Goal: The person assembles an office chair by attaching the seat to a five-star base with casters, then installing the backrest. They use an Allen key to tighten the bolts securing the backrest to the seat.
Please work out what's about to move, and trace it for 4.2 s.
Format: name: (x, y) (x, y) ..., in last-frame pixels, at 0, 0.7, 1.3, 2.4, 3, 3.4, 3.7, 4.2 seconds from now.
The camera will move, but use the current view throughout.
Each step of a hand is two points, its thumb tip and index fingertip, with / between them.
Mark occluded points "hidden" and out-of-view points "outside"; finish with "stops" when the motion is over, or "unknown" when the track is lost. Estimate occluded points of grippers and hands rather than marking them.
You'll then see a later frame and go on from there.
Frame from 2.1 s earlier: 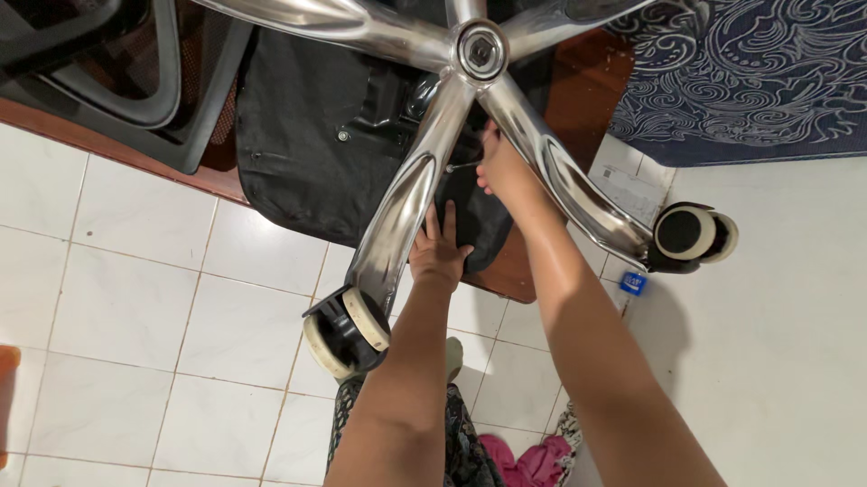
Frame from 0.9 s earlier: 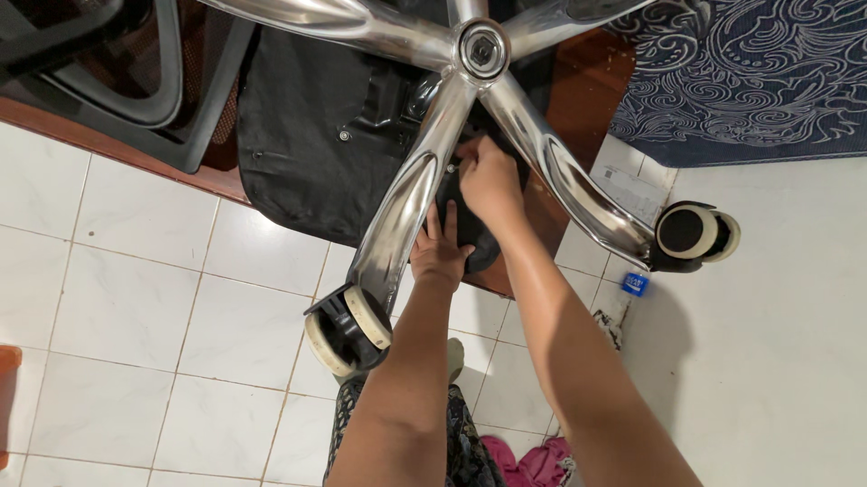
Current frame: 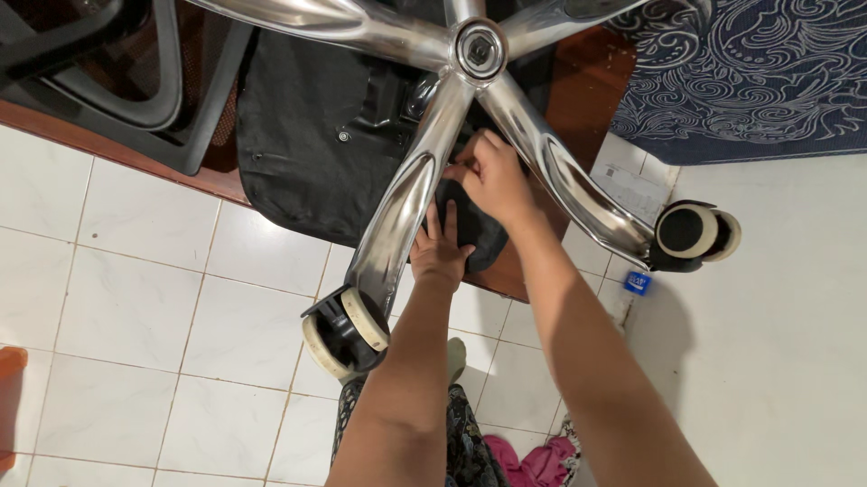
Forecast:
right hand: (448, 170)/(465, 161) (446, 160)/(464, 163) (453, 147)/(477, 166) (472, 163)/(453, 157) (457, 142)/(451, 127) (461, 147)/(460, 132) (457, 150)/(458, 134) (468, 131)/(467, 127)

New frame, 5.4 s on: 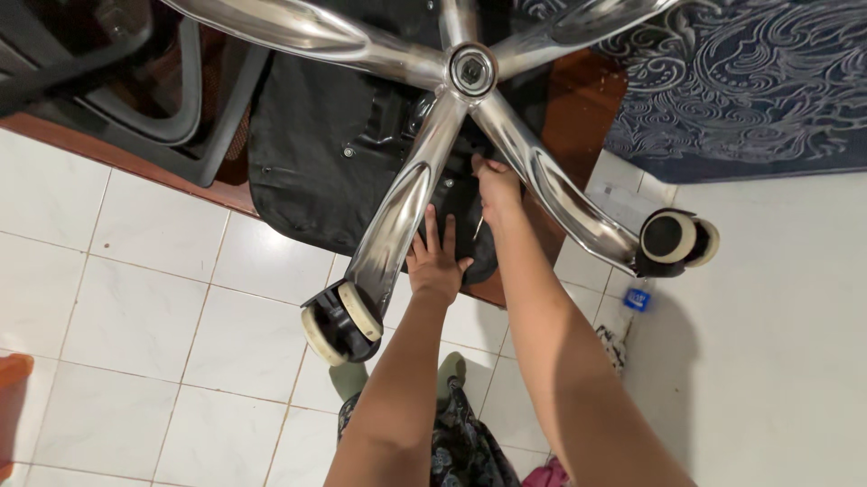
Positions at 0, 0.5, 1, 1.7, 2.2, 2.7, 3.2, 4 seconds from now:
black chair seat with chrome five-star wheeled base: (431, 116) (431, 116) (431, 116) (431, 116) (416, 127) (441, 130) (439, 134) (417, 138)
metal Allen key: (480, 223) (498, 191) hidden hidden hidden hidden hidden (501, 335)
left hand: (471, 259)/(449, 214) (456, 264)/(439, 219) (289, 327)/(269, 289) (139, 312)/(133, 248) (250, 242)/(246, 225) (314, 204)/(303, 194) (317, 226)/(308, 224) (236, 202)/(222, 169)
right hand: (474, 159)/(478, 166) (491, 185)/(495, 175) (507, 298)/(508, 287) (610, 248)/(602, 239) (341, 323)/(365, 242) (359, 283)/(379, 271) (382, 303)/(407, 293) (510, 276)/(542, 247)

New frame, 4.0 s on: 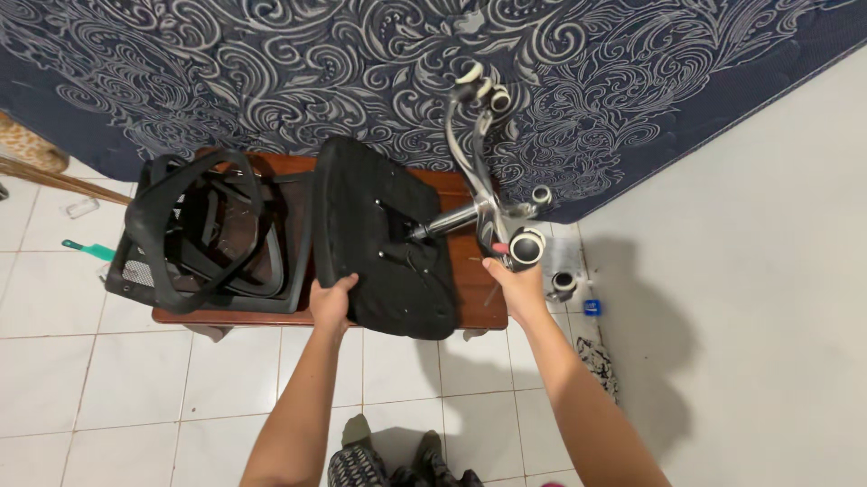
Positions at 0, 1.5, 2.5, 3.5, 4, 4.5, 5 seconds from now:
black chair seat with chrome five-star wheeled base: (420, 231) (418, 233) (425, 228) (503, 243) (530, 255) (559, 249) (543, 246)
metal Allen key: (492, 292) (532, 288) (641, 266) (638, 228) (649, 229) (652, 235) (667, 235)
left hand: (353, 276)/(338, 266) (375, 250)/(334, 258) (385, 261)/(344, 205) (537, 296)/(512, 258) (627, 255)/(616, 200) (644, 245)/(640, 215) (629, 247)/(625, 212)
right hand: (486, 264)/(495, 250) (534, 261)/(527, 249) (656, 273)/(641, 275) (669, 224)/(659, 229) (679, 222)/(667, 227) (673, 236)/(661, 237) (679, 231)/(684, 223)

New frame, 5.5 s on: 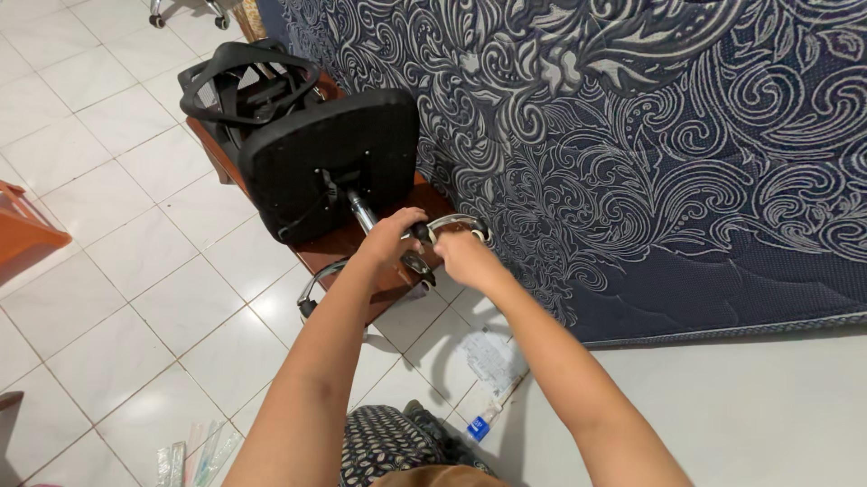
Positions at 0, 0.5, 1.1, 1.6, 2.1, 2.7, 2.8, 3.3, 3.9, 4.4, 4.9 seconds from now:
black chair seat with chrome five-star wheeled base: (352, 195) (349, 192) (350, 189) (352, 191) (351, 190) (350, 191) (354, 193) (350, 186) (330, 182) (324, 178) (318, 175)
metal Allen key: (432, 252) (434, 255) (442, 260) (420, 260) (423, 256) (427, 251) (441, 259) (395, 287) (309, 309) (310, 302) (291, 294)
left hand: (417, 249)/(424, 217) (415, 250)/(421, 213) (409, 256)/(420, 214) (409, 247)/(420, 215) (411, 247)/(420, 215) (419, 254)/(422, 213) (419, 258)/(421, 207) (300, 274)/(281, 273) (303, 275)/(311, 290) (296, 277)/(311, 285) (289, 277)/(309, 280)
right hand: (440, 248)/(444, 252) (447, 274)/(443, 254) (452, 273)/(455, 259) (418, 276)/(427, 256) (408, 272)/(418, 255) (429, 265)/(436, 248) (452, 272)/(455, 256) (424, 300)/(418, 295) (319, 315)/(320, 311) (321, 316)/(322, 311) (299, 297)/(301, 297)

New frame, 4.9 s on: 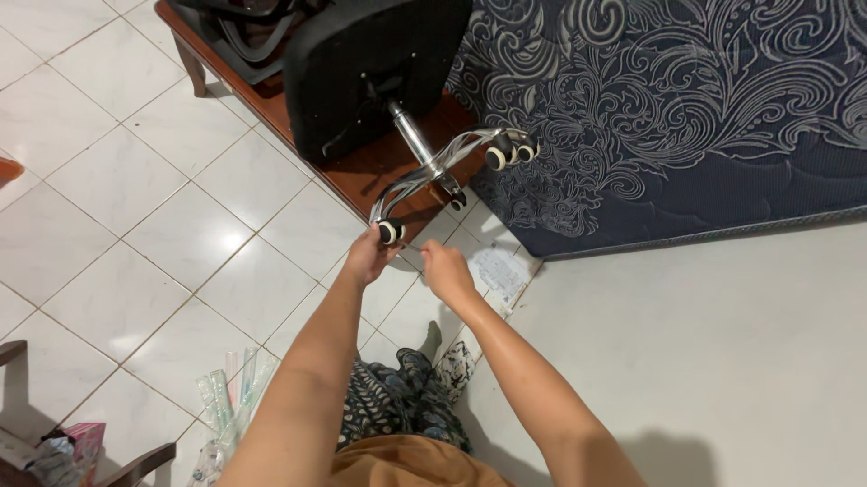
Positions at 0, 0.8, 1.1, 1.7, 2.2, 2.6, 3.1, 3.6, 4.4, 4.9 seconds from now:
black chair seat with chrome five-star wheeled base: (394, 107) (399, 105) (401, 107) (402, 108) (404, 107) (401, 110) (403, 109) (406, 110) (419, 117) (443, 134)
metal Allen key: (413, 248) (415, 244) (410, 240) (418, 239) (425, 239) (416, 228) (417, 232) (418, 235) (523, 225) (522, 104)
left hand: (373, 224)/(392, 227) (373, 228)/(391, 228) (376, 228)/(392, 229) (375, 230)/(393, 231) (378, 228)/(393, 232) (379, 229)/(392, 237) (382, 234)/(391, 237) (387, 238)/(393, 239) (402, 237)/(386, 240) (363, 129)/(348, 147)
right hand: (423, 250)/(423, 250) (434, 250)/(426, 248) (426, 249)/(425, 243) (413, 253)/(407, 249) (446, 238)/(439, 242) (432, 225)/(426, 216) (415, 231)/(415, 220) (427, 238)/(426, 231) (546, 232)/(538, 229) (523, 133)/(514, 125)

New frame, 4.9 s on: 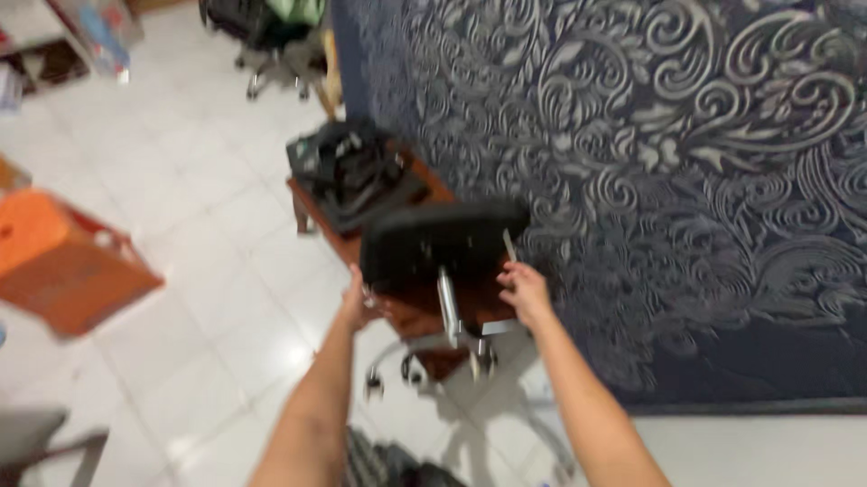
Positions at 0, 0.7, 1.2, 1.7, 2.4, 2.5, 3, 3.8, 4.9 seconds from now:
black chair seat with chrome five-star wheeled base: (442, 271) (408, 301) (402, 315) (400, 297) (439, 232) (442, 227) (432, 222) (422, 214) (422, 214)
metal Allen key: (509, 248) hidden hidden hidden hidden hidden hidden hidden (475, 200)
left hand: (371, 267)/(363, 279) (361, 247)/(372, 263) (359, 269)/(364, 280) (340, 227)/(350, 235) (378, 192)/(385, 193) (380, 194)/(384, 195) (365, 198)/(367, 200) (320, 186)/(317, 183) (384, 192)/(386, 162)
right hand: (511, 271)/(504, 264) (491, 290)/(484, 293) (486, 337)/(484, 332) (512, 327)/(511, 316) (502, 292)/(501, 284) (492, 299)/(493, 291) (437, 305)/(438, 302) (495, 322)/(492, 320) (431, 231)/(461, 212)

